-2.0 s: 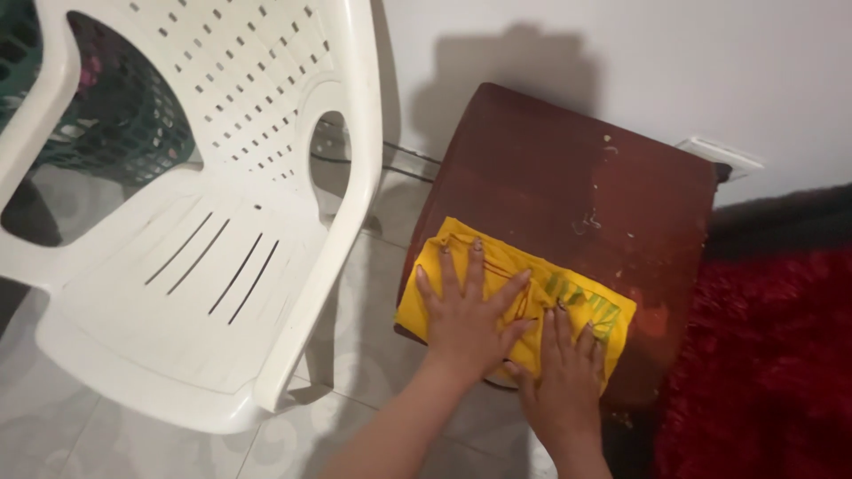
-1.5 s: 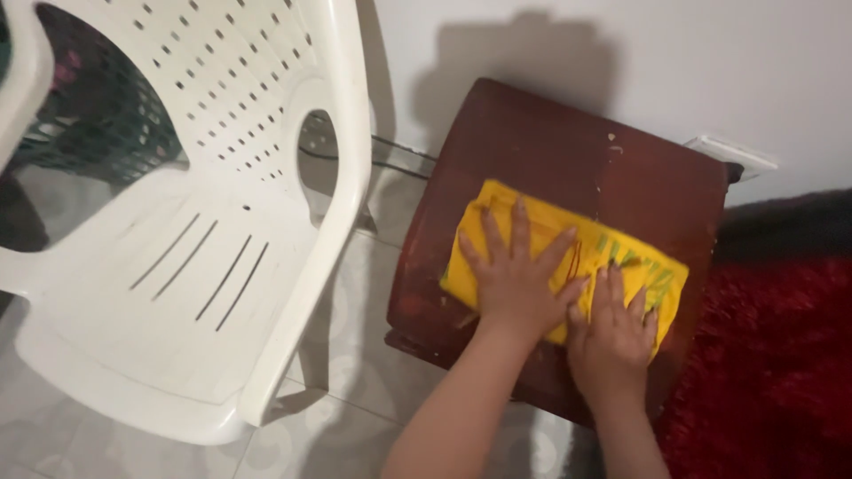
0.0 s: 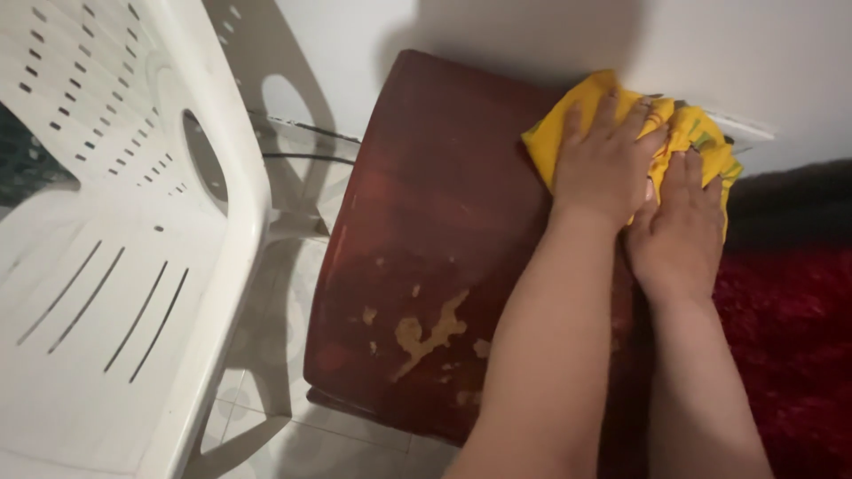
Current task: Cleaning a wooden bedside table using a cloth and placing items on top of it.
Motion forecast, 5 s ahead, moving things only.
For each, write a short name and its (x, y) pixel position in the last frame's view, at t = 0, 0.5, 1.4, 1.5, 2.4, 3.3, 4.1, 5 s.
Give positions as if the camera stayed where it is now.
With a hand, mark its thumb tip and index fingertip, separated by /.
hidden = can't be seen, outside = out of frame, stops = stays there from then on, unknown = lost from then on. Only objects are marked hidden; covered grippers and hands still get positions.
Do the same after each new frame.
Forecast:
yellow cloth: (635, 149) (632, 167) (591, 335) (579, 353) (444, 418) (422, 416) (445, 317) (385, 229)
left hand: (642, 176)/(663, 124) (685, 209)/(688, 157) (656, 432)/(657, 382) (640, 457)/(645, 398) (433, 453)/(461, 410) (414, 474)/(437, 405) (460, 311)/(463, 258) (371, 231)/(360, 184)
right hand: (649, 198)/(683, 153) (678, 221)/(711, 186) (641, 419)/(616, 401) (630, 438)/(602, 423) outside/(493, 465) outside/(478, 475) (429, 417)/(497, 385) (399, 289)/(449, 240)

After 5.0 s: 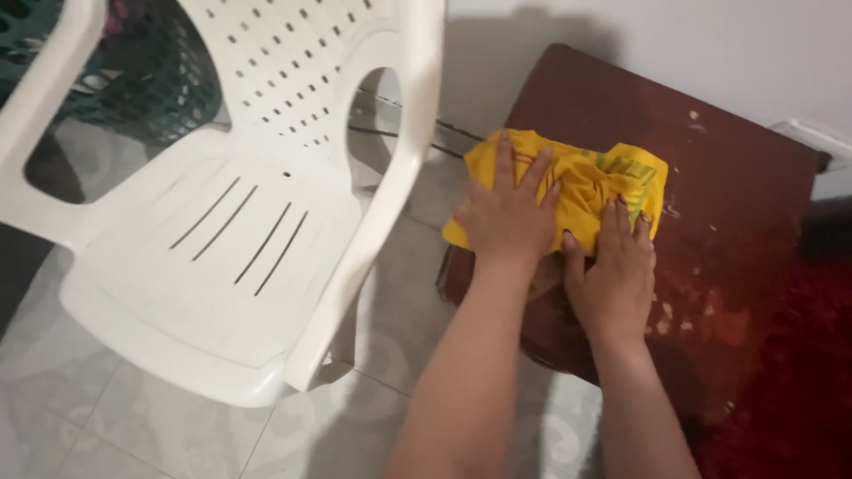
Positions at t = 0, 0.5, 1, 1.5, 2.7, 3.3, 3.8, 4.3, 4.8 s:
yellow cloth: (562, 190) (522, 196) (509, 168) (516, 127) (522, 114) (524, 266) (709, 433) outside hidden
left hand: (555, 190)/(543, 151) (511, 207)/(482, 166) (511, 180)/(472, 144) (525, 142)/(482, 118) (533, 135)/(506, 95) (543, 297)/(526, 252) (703, 427)/(712, 395) outside unknown
right hand: (569, 241)/(616, 205) (529, 221)/(567, 180) (515, 179)/(557, 134) (527, 135)/(557, 86) (549, 125)/(572, 89) (556, 294)/(576, 265) (728, 431)/(699, 400) outside outside

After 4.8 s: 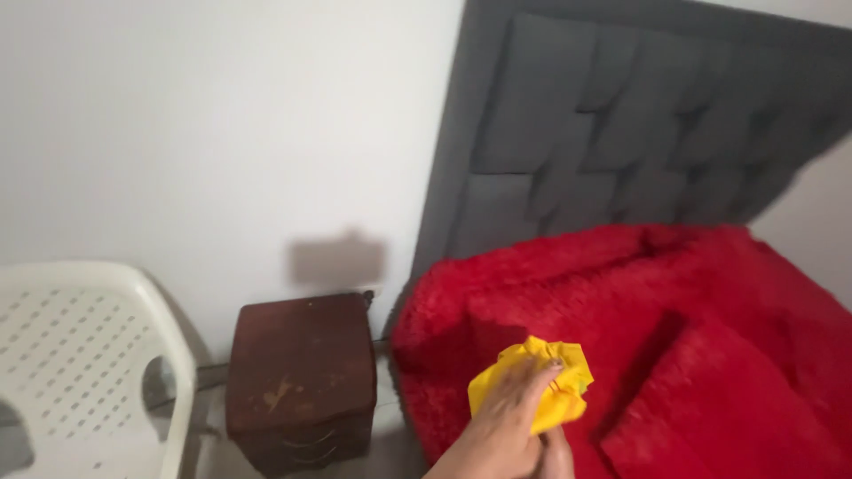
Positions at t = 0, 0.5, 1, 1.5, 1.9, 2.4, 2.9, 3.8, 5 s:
yellow cloth: (535, 383) (594, 476) outside outside outside outside outside outside hidden
left hand: (536, 419)/(553, 367) outside/(599, 458) outside outside outside outside outside unknown
right hand: (543, 411)/(529, 382) outside/(575, 451) outside outside outside outside outside outside unknown

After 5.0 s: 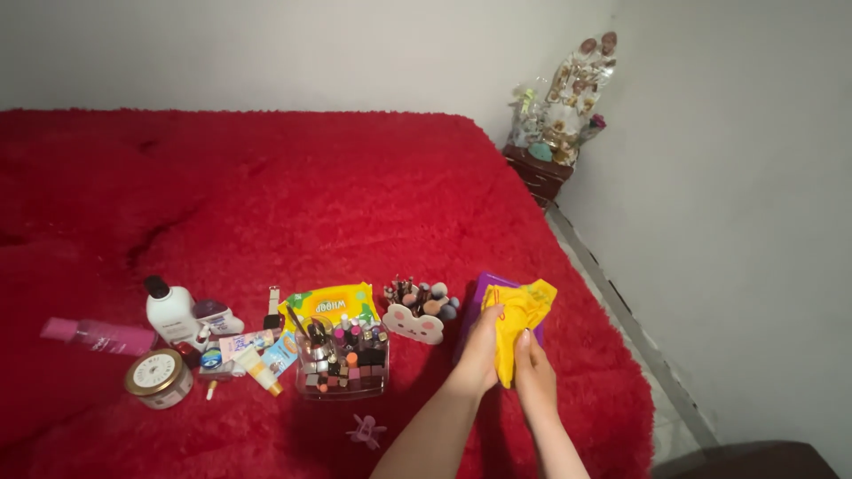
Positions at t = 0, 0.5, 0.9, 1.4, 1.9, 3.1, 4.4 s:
yellow cloth: (515, 319) (527, 306) (530, 301) (536, 301) (507, 319) (555, 300) (545, 342)
purple plastic drawer organizer: (490, 313) (490, 313) (490, 313) (490, 313) (490, 313) (560, 288) (551, 310)
left hand: (498, 306)/(516, 301) (512, 293)/(523, 293) (519, 286)/(528, 287) (531, 301)/(530, 286) (532, 346)/(522, 312) (586, 319)/(570, 291) (569, 364)/(570, 348)
right hand: (525, 336)/(520, 330) (535, 321)/(525, 324) (541, 316)/(528, 321) (552, 321)/(537, 328) (561, 335)/(576, 336) (563, 357)/(563, 348) (554, 382)/(557, 365)

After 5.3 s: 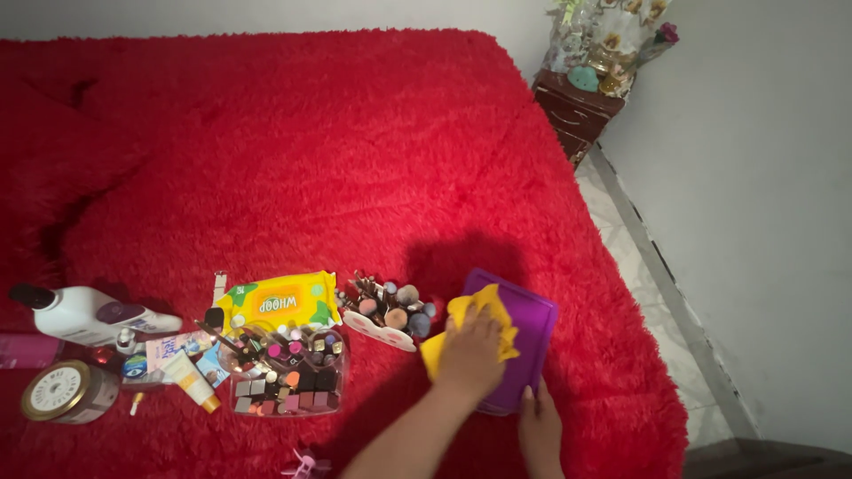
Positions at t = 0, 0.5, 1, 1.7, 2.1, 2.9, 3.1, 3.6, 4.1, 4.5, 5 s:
yellow cloth: (470, 333) (498, 284) (532, 321) (488, 376) (380, 402) (362, 396) (362, 396) (362, 396) (366, 385) (474, 385) (422, 355)
purple plastic drawer organizer: (506, 342) (504, 354) (487, 346) (500, 347) (499, 350) (498, 343) (499, 343) (495, 339) (492, 340) (494, 337) (493, 346)
left hand: (502, 356)/(494, 318) (520, 301)/(521, 278) (558, 359)/(561, 322) (505, 420)/(506, 382) (413, 429)/(410, 397) (462, 332)/(446, 319) (460, 330)/(445, 320) (463, 385)/(461, 367) (386, 386)/(370, 359) (497, 411)/(505, 387) (450, 392)/(456, 380)
right hand: (527, 388)/(533, 371) (530, 391)/(538, 374) (530, 398)/(536, 381) (534, 407)/(540, 388) (535, 403)/(542, 386) (533, 392)/(538, 375) (532, 391)/(534, 373) (525, 387)/(528, 369) (526, 388)/(531, 371) (522, 395)/(522, 381) (517, 400)/(524, 381)

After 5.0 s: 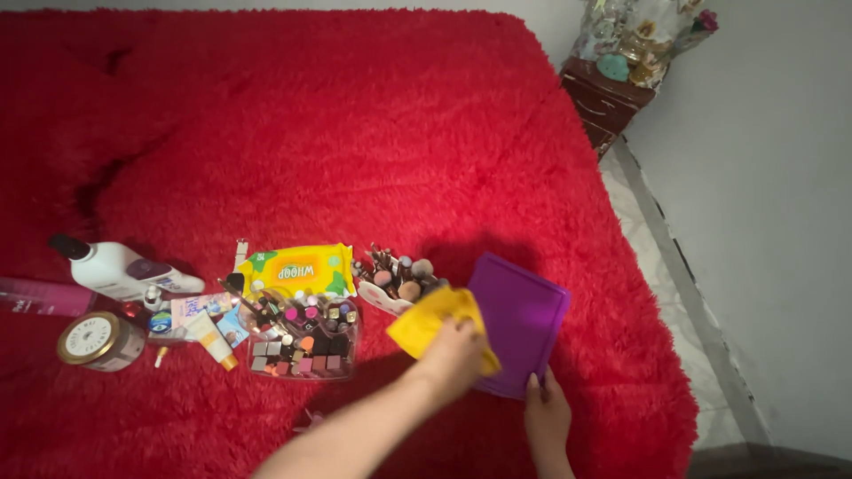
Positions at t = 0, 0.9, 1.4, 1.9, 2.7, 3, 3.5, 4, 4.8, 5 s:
yellow cloth: (441, 327) (369, 373) (369, 373) (369, 373) (369, 373) (369, 373) (369, 373) hidden hidden hidden
purple plastic drawer organizer: (510, 325) (511, 324) (511, 323) (515, 314) (519, 256) (450, 240) (54, 325) outside outside outside
left hand: (467, 365)/(473, 355) (464, 303)/(453, 291) (478, 308)/(458, 300) (476, 298)/(458, 292) (460, 234)/(443, 235) (376, 221)/(375, 233) outside outside outside outside
right hand: (533, 377)/(540, 360) (539, 375)/(545, 359) (539, 372)/(544, 356) (549, 363)/(555, 345) (578, 308)/(581, 285) (525, 282)/(531, 258) (179, 318)/(188, 290) outside outside outside

